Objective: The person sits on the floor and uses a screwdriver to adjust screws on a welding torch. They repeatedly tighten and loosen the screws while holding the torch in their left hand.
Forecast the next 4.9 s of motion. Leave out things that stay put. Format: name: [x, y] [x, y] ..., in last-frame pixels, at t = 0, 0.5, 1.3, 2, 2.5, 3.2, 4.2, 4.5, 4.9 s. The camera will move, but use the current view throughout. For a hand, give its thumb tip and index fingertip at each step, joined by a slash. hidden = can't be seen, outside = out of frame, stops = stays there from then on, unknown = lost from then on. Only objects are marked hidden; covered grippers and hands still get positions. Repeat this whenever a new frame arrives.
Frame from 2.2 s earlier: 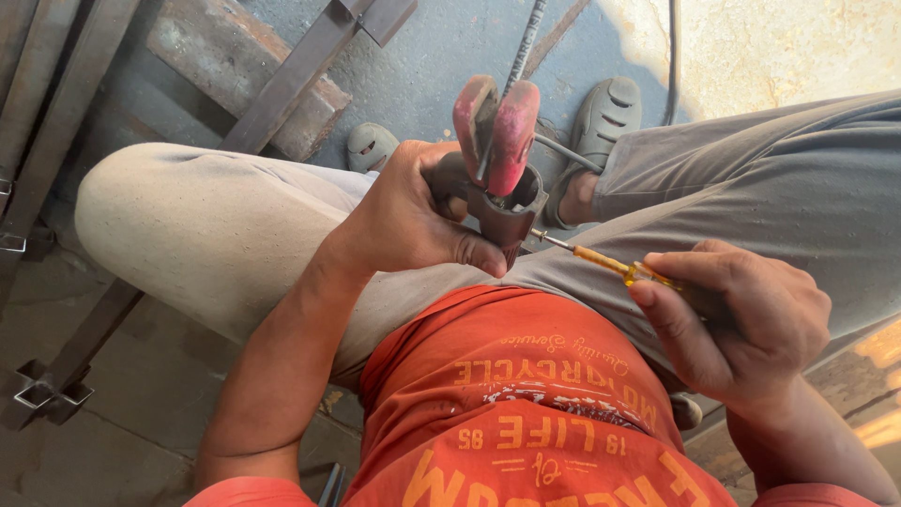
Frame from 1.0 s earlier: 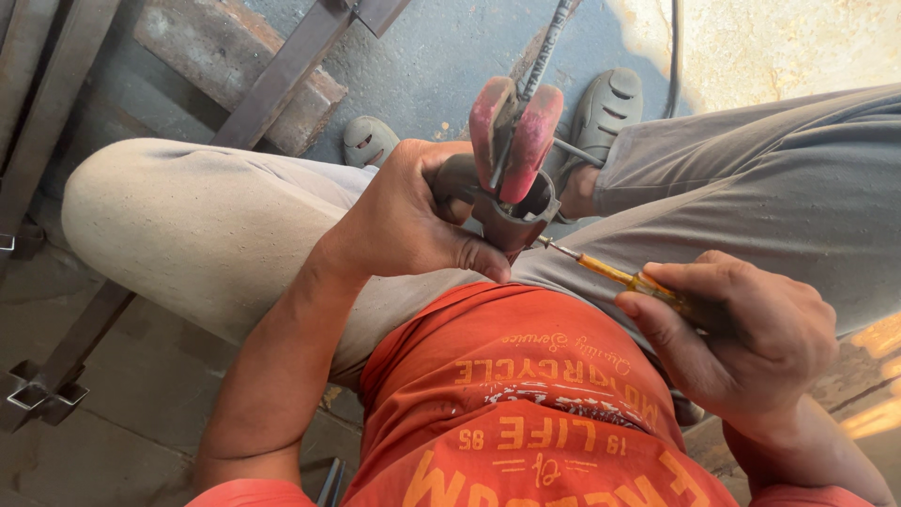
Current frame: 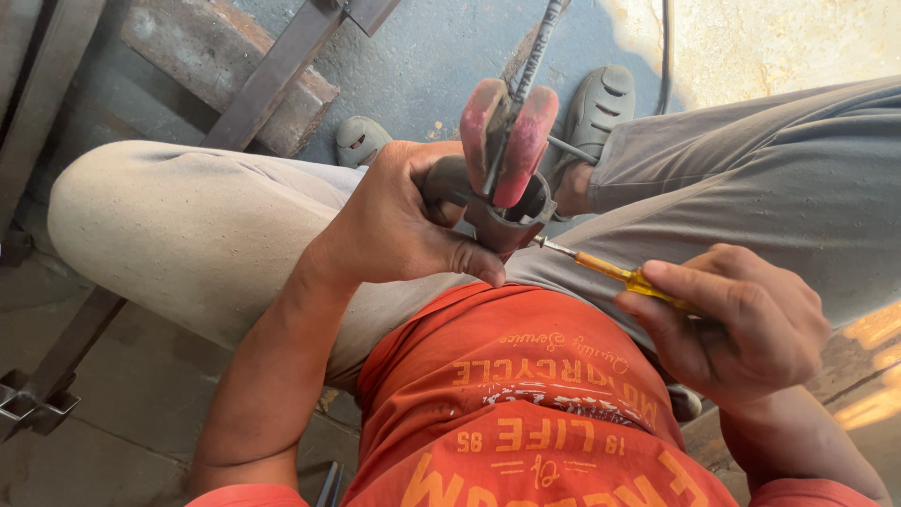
red and black welding electrode holder: [504, 201] [505, 205] [491, 197] [482, 203] [469, 198] [478, 212] [463, 217] [475, 231] [490, 227]
small yellow screwdriver: [626, 277] [624, 286] [619, 272] [610, 276] [603, 278] [600, 287] [594, 292] [595, 294] [603, 290]
left hand: [504, 285]/[521, 198] [500, 295]/[517, 216] [494, 286]/[492, 220] [487, 290]/[486, 226] [477, 292]/[476, 232] [483, 295]/[483, 234] [474, 302]/[476, 238] [474, 305]/[484, 237] [483, 300]/[492, 237]
right hand: [619, 289]/[662, 267] [616, 294]/[653, 286] [608, 291]/[645, 263] [601, 284]/[643, 269] [590, 282]/[639, 264] [591, 297]/[630, 281] [583, 305]/[617, 278] [583, 313]/[614, 285] [593, 292]/[616, 263]

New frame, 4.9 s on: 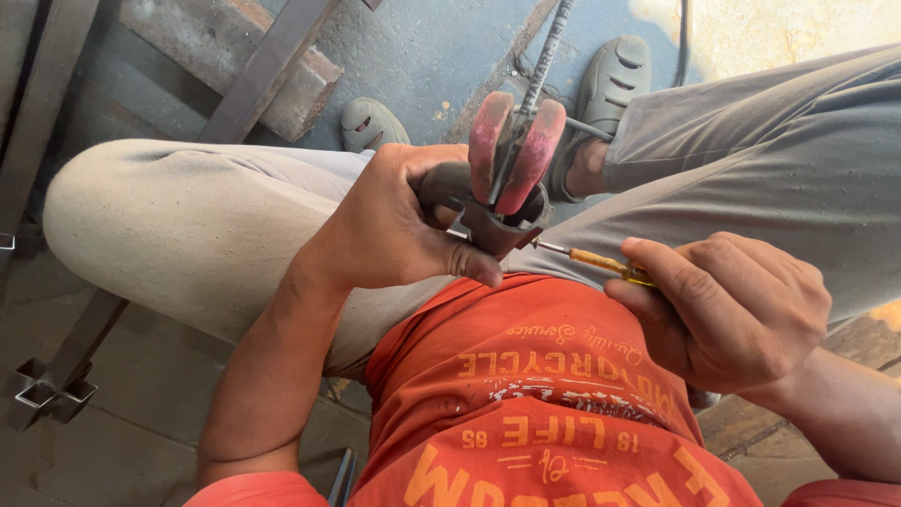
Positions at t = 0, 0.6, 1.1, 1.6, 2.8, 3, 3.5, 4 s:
red and black welding electrode holder: [503, 206] [505, 205] [471, 186] [460, 177] [483, 190] [477, 184] [485, 208] [327, 123]
small yellow screwdriver: [622, 269] [615, 276] [600, 264] [579, 258] [611, 271] [610, 256] [606, 274] [633, 18]
left hand: [497, 281]/[505, 216] [504, 284]/[499, 216] [480, 278]/[482, 213] [470, 271]/[466, 208] [477, 291]/[483, 220] [493, 279]/[486, 214] [485, 292]/[492, 221] [349, 208]/[406, 118]
right hand: [611, 271]/[636, 240] [598, 284]/[640, 267] [594, 281]/[629, 252] [591, 272]/[615, 265] [603, 283]/[642, 269] [597, 261]/[644, 245] [593, 274]/[618, 253] [610, 37]/[621, 22]

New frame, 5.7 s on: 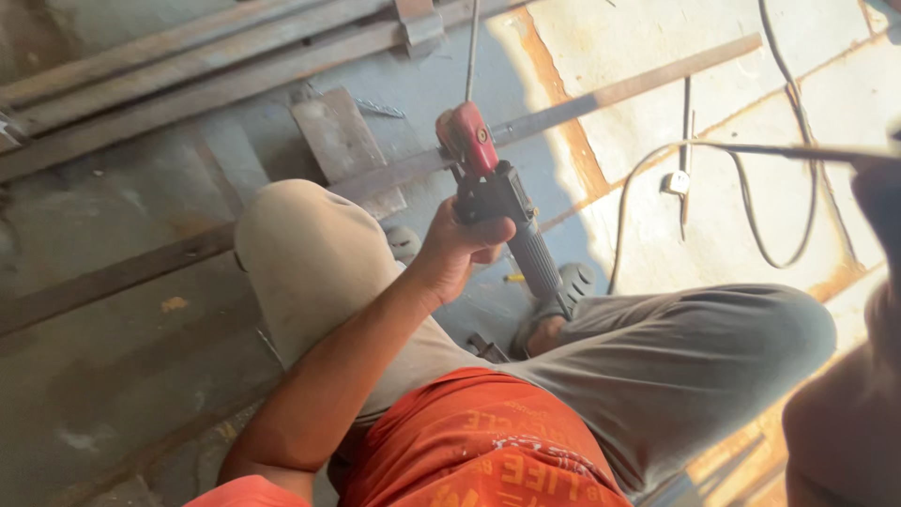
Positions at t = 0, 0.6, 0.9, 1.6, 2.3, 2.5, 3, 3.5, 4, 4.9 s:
red and black welding electrode holder: [493, 190] [513, 197] [519, 206] [538, 232] [547, 251] [544, 256] [549, 270] [546, 269] [547, 269] [543, 277]
long yellow screwdriver with dark handle: [859, 156] [746, 360] [737, 343] [717, 335] [722, 354] [706, 363] [719, 377] [716, 392] [705, 388] [709, 403]
left hand: [512, 225]/[503, 216] [534, 254]/[530, 212] [548, 267]/[538, 226] [546, 290]/[545, 243] [553, 310]/[551, 257] [546, 316]/[549, 261] [548, 329]/[551, 272] [537, 324]/[545, 269] [555, 326]/[552, 272] [546, 331]/[552, 272]
right hand: [887, 217]/[876, 188] [717, 441]/[741, 373] [785, 392]/[799, 353] [768, 399]/[763, 371] [770, 399]/[793, 358] [752, 403]/[766, 372] [773, 427]/[775, 391] [779, 450]/[799, 428] [766, 439]/[769, 411] [757, 454]/[788, 427]

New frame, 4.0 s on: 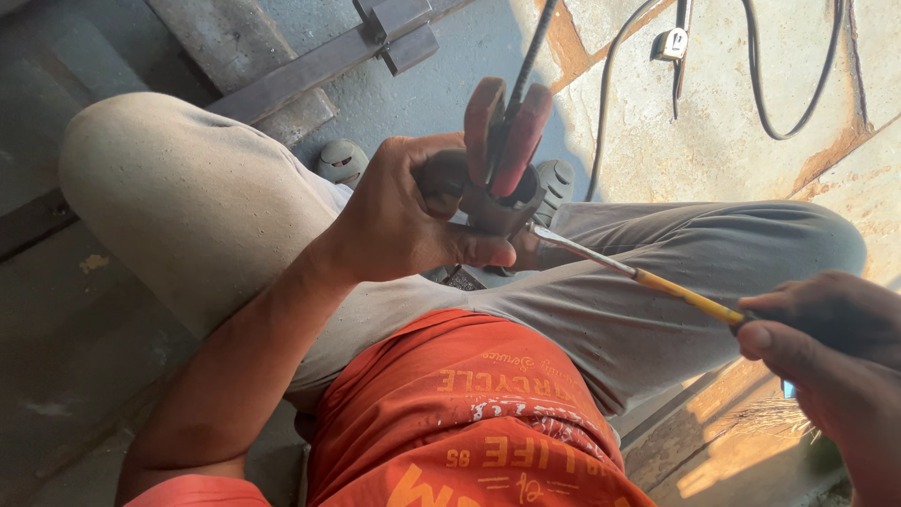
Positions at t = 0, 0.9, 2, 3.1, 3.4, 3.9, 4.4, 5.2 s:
red and black welding electrode holder: [500, 193] [495, 206] [500, 205] [467, 208] [480, 217] [469, 223] [464, 212] [446, 154]
long yellow screwdriver with dark handle: [688, 296] [692, 314] [686, 308] [650, 323] [656, 332] [661, 326] [649, 328] [584, 214]
left hand: [513, 265]/[508, 196] [502, 274]/[505, 198] [498, 276]/[501, 206] [483, 282]/[467, 229] [493, 290]/[473, 226] [483, 298]/[465, 242] [487, 285]/[471, 237] [480, 226]/[477, 157]
right hand: [748, 345]/[755, 317] [738, 363]/[776, 337] [726, 356]/[767, 332] [689, 361]/[704, 313] [703, 363]/[706, 329] [691, 362]/[713, 323] [672, 364]/[712, 321] [504, 275]/[559, 263]

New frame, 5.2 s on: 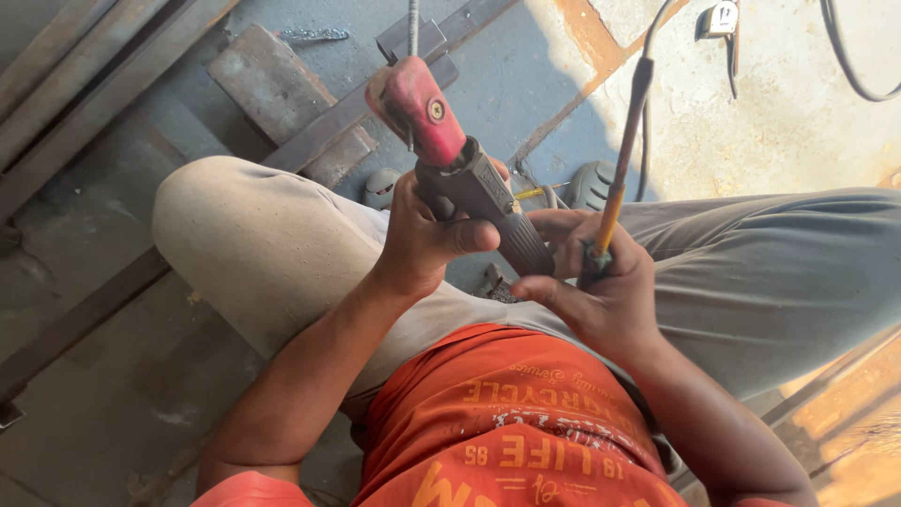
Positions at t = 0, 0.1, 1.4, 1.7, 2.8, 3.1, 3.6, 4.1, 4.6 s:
red and black welding electrode holder: [462, 176] [447, 169] [486, 169] [463, 148] [513, 143] [520, 151] [528, 164] [539, 164] [518, 172]
long yellow screwdriver with dark handle: [610, 218] [620, 216] [633, 243] [638, 233] [708, 229] [699, 239] [691, 268] [694, 273] [662, 281]
left hand: [493, 243]/[493, 175] [480, 239]/[487, 173] [540, 202]/[540, 190] [516, 197]/[510, 188] [526, 206]/[514, 194] [525, 212]/[509, 195] [529, 220]/[505, 203] [525, 214]/[503, 178] [516, 220]/[494, 183]
right hand: [532, 286]/[589, 271] [516, 266]/[573, 260] [536, 256]/[583, 260] [616, 260]/[633, 249] [829, 256]/[796, 250] [776, 268]/[774, 252] [742, 295]/[766, 280] [736, 304]/[765, 286] [693, 308]/[730, 300]

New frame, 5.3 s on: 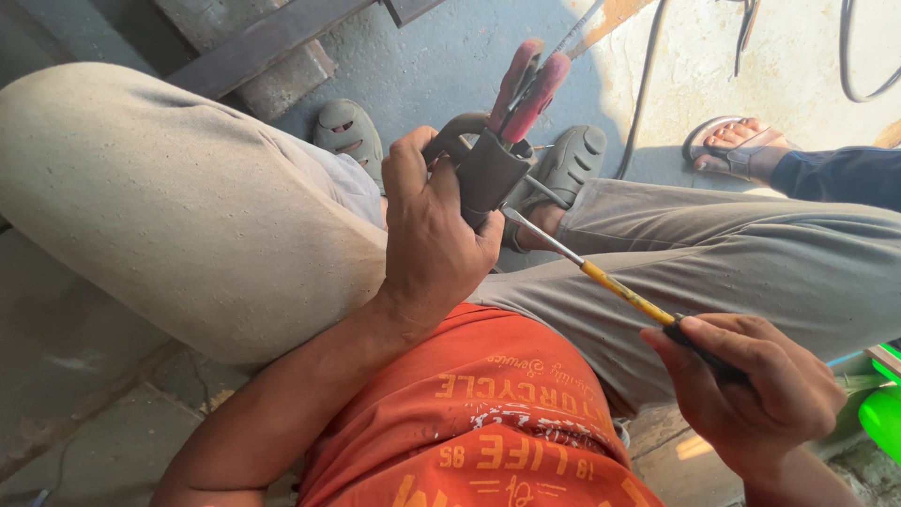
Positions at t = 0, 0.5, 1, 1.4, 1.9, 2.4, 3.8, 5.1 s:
red and black welding electrode holder: [497, 158] [494, 169] [477, 146] [472, 132] [479, 132] [488, 129] [485, 160] [472, 191]
long yellow screwdriver with dark handle: [626, 293] [629, 307] [627, 291] [661, 294] [658, 271] [704, 187] [643, 287] [639, 221]
left hand: [491, 212]/[460, 158] [486, 213]/[469, 160] [491, 212]/[487, 191] [502, 204]/[492, 185] [496, 206]/[480, 152] [496, 190]/[519, 180] [495, 257]/[516, 193] [522, 276]/[544, 228]
right hand: [658, 335]/[695, 322] [657, 340]/[697, 327] [663, 349]/[706, 310] [692, 338]/[739, 333] [704, 303]/[726, 307] [674, 248]/[669, 248] [500, 275]/[572, 286] [531, 270]/[578, 269]

